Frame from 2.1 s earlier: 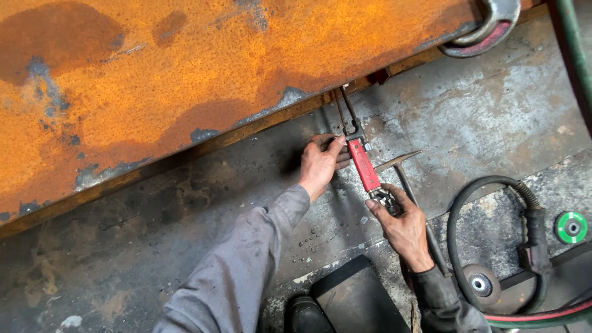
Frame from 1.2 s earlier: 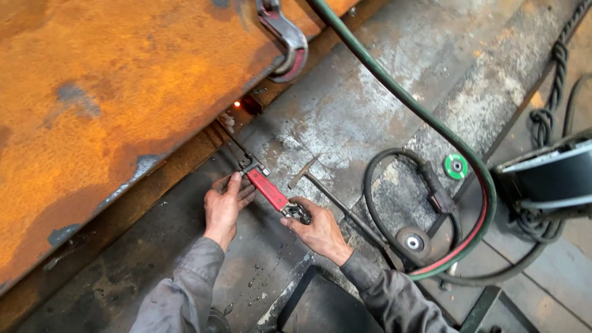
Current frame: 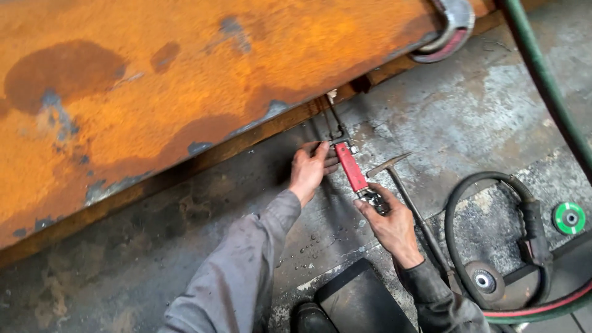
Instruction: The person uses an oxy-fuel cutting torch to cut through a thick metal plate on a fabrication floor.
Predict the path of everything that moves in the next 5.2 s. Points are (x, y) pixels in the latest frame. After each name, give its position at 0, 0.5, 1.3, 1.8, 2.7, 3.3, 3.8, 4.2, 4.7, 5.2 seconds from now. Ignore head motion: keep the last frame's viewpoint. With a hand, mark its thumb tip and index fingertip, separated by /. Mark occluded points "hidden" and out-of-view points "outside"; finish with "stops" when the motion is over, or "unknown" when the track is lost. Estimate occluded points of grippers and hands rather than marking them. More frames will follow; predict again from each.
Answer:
red-handled cutting torch: (349, 164) (344, 164) (340, 163) (341, 162) (340, 173) (339, 169) stops
left hand: (324, 143)/(326, 144) (320, 142)/(323, 143) (320, 142)/(322, 142) (318, 142)/(322, 142) (319, 154)/(319, 152) (316, 148)/(317, 149) stops
right hand: (356, 204)/(368, 185) (353, 204)/(366, 184) (348, 203)/(361, 185) (347, 203)/(360, 183) (348, 213)/(361, 196) (347, 210)/(361, 192) (344, 208)/(359, 189) (346, 208)/(358, 188) (347, 208)/(360, 189) (350, 206)/(363, 188)

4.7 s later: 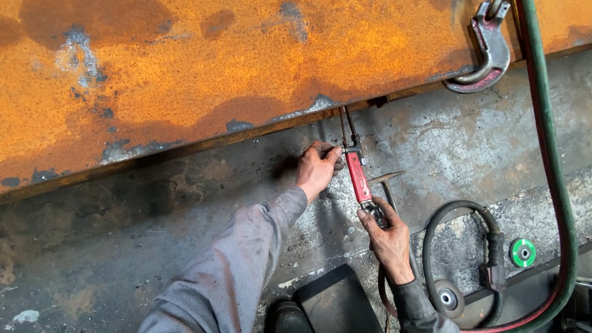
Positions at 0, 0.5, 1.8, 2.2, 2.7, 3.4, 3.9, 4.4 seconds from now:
left hand: (339, 149)/(335, 150) (339, 149)/(336, 150) (339, 147)/(336, 149) (339, 148)/(335, 150) (339, 148)/(336, 152) (339, 149)/(335, 153) (339, 153)/(328, 161) (338, 154)/(330, 174)

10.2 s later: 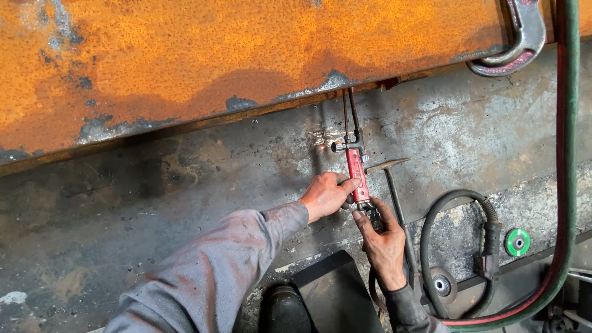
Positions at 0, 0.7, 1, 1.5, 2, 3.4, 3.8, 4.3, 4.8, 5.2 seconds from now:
red-handled cutting torch: (356, 171) (356, 172) (357, 170) (348, 172) (355, 184) (358, 180) (357, 176) stops
left hand: (358, 180)/(353, 188) (357, 182)/(352, 187) (359, 180)/(354, 189) (349, 182)/(337, 194) (333, 154)/(330, 166) (340, 150)/(340, 159) (339, 148)/(338, 158) (339, 146)/(338, 160) (339, 148)/(336, 149) (341, 147)/(339, 149)
right hand: (357, 216)/(368, 199) (356, 217)/(368, 199) (356, 215)/(369, 198) (350, 217)/(365, 201) (360, 229)/(372, 213) (357, 224)/(372, 208) (356, 221)/(372, 204) stops

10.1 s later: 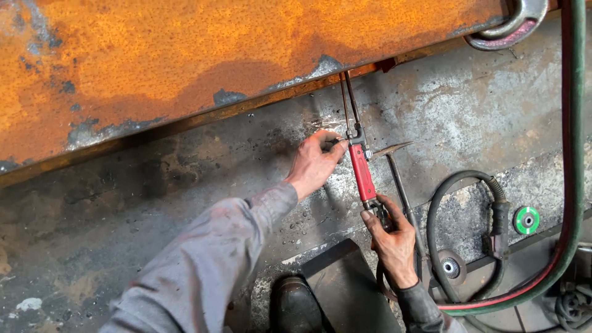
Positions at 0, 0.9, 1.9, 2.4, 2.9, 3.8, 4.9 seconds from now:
red-handled cutting torch: (361, 169) (344, 181) (332, 187) (331, 187) (334, 182) (348, 170) (368, 162)
metal chipping hammer: (403, 197) (403, 186) (391, 87) (403, 80) (394, 102) (404, 187) (404, 187)
left hand: (344, 143)/(338, 142) (354, 176)/(342, 187) (342, 183)/(339, 191) (341, 181)/(338, 190) (344, 177)/(343, 185) (359, 165)/(357, 173) (352, 136)/(341, 131)
right hand: (364, 217)/(377, 197) (408, 222)/(418, 220) (392, 104)/(398, 101) (402, 102)/(405, 103) (396, 143)/(391, 147) (391, 221)/(395, 217) (374, 206)/(381, 193)

